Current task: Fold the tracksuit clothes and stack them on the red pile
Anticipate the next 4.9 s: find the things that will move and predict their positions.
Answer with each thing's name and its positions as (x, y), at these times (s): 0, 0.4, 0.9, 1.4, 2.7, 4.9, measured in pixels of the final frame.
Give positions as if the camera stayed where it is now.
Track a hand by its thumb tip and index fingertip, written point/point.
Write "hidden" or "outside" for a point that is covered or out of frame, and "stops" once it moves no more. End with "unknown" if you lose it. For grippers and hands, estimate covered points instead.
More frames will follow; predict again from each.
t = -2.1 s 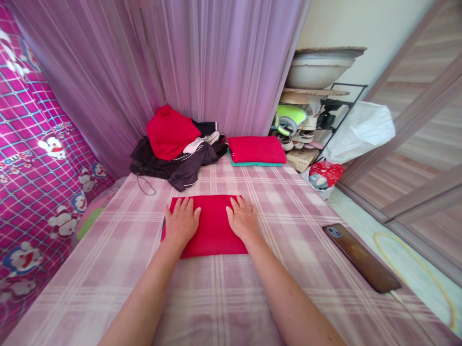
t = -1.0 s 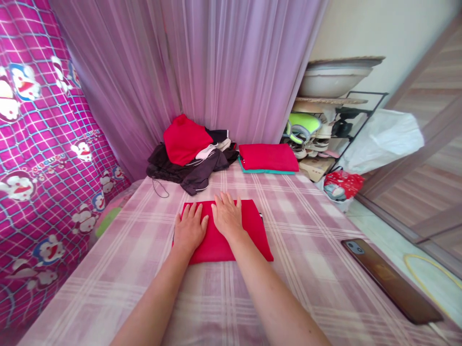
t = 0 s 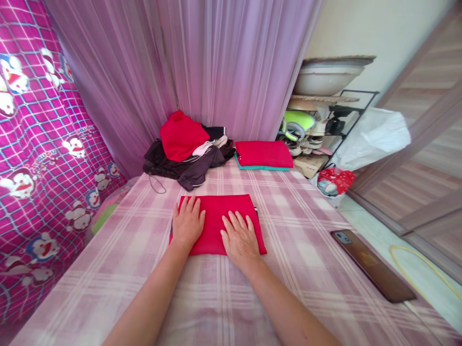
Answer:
folded red garment: (217, 224) (217, 224) (217, 224) (215, 224) (217, 222) (264, 148)
left hand: (203, 212)/(201, 200) (211, 229)/(211, 214) (200, 229)/(198, 213) (176, 221)/(172, 219) (182, 219)/(181, 215) (171, 145)/(167, 148)
right hand: (223, 230)/(222, 216) (223, 230)/(223, 216) (237, 228)/(235, 215) (260, 217)/(259, 222) (249, 223)/(249, 218) (255, 190)/(253, 186)

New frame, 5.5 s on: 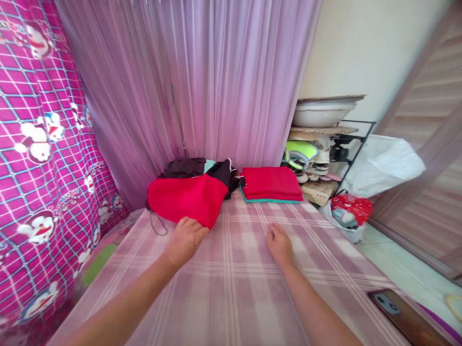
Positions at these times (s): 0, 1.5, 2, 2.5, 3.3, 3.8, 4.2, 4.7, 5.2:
red, white and navy track jacket: (191, 199) (212, 247) (202, 263) (222, 287) (210, 293) (211, 293) (213, 218) (214, 225) (215, 232)
left hand: (206, 232)/(207, 236) (234, 308)/(231, 304) outside (186, 265)/(188, 266) (180, 252)/(174, 235) (155, 239)/(154, 235) (160, 194)/(142, 184) (180, 262)/(182, 247) (153, 258)/(158, 257)
right hand: (270, 233)/(265, 227) (278, 250)/(273, 243) (241, 234)/(248, 223) (310, 296)/(307, 300) (226, 225)/(222, 217) (288, 210)/(288, 207) (268, 178)/(271, 164) (293, 273)/(283, 247) (295, 271)/(317, 292)

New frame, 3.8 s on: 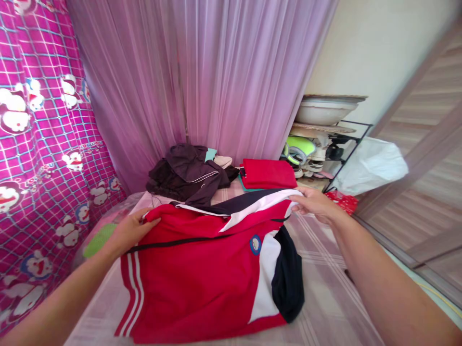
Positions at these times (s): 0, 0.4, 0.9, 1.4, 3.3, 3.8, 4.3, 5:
red, white and navy track jacket: (213, 264) (214, 203) (215, 208) (216, 213) (217, 219) (216, 216) (215, 221) (209, 227)
left hand: (160, 217)/(157, 214) (164, 177)/(145, 166) (182, 241)/(183, 228) (157, 236)/(160, 235) (150, 237)/(145, 240) unknown
right hand: (286, 198)/(286, 195) (269, 168)/(272, 156) (285, 253)/(276, 232) (288, 250)/(304, 269) (295, 250)/(297, 254) (298, 255)/(296, 252) (309, 257)/(306, 244) (230, 218)/(229, 219)

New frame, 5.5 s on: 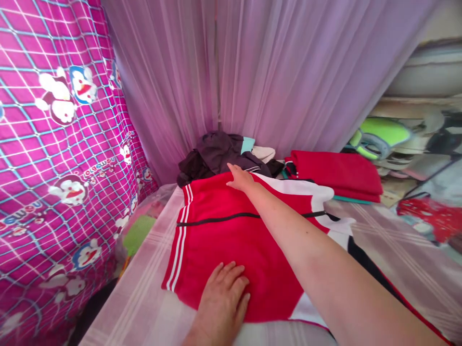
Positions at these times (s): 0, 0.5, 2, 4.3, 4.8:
red, white and navy track jacket: (253, 245) (252, 240) (267, 234) (268, 255) (255, 238)
left hand: (245, 293)/(250, 284) (248, 296)/(251, 270) (193, 231)/(188, 237) (207, 203)/(204, 204) (187, 202)/(183, 195)
right hand: (227, 185)/(227, 166) (231, 171)/(230, 163) (357, 236)/(355, 240) (339, 198)/(331, 191) (340, 206)/(339, 194)

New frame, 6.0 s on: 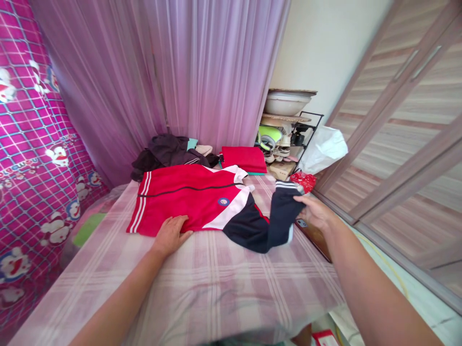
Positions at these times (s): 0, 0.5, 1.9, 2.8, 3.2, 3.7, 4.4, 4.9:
left hand: (191, 231)/(190, 219) (189, 228)/(188, 222) (176, 237)/(178, 238) (143, 239)/(148, 235) (132, 232)/(143, 229) (173, 227)/(175, 218) (183, 233)/(183, 220) (183, 234)/(182, 221)
right hand: (290, 196)/(284, 196) (250, 210)/(251, 211) (267, 224)/(266, 221) (203, 237)/(200, 239) (204, 240)/(201, 243) (204, 239)/(199, 238) (304, 206)/(303, 201) (256, 193)/(257, 194)

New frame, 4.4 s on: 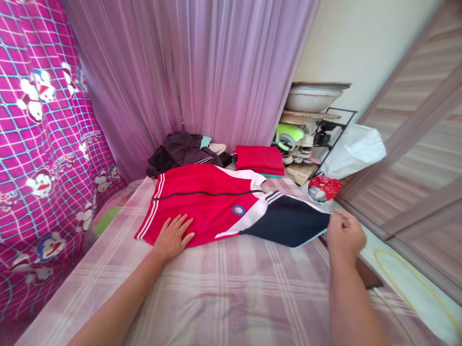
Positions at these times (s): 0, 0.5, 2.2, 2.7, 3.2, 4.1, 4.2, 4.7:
left hand: (193, 233)/(193, 219) (193, 233)/(193, 220) (151, 201)/(154, 203) (159, 198)/(154, 205) (162, 197)/(156, 203) (151, 208)/(147, 208) (149, 214)/(146, 214) (143, 224)/(137, 223)
right hand: (331, 216)/(329, 210) (272, 197)/(273, 197) (257, 201)/(257, 196) (260, 188)/(265, 189) (258, 190)/(262, 189) (252, 212)/(252, 206) (255, 215)/(253, 209) (297, 220)/(305, 209)

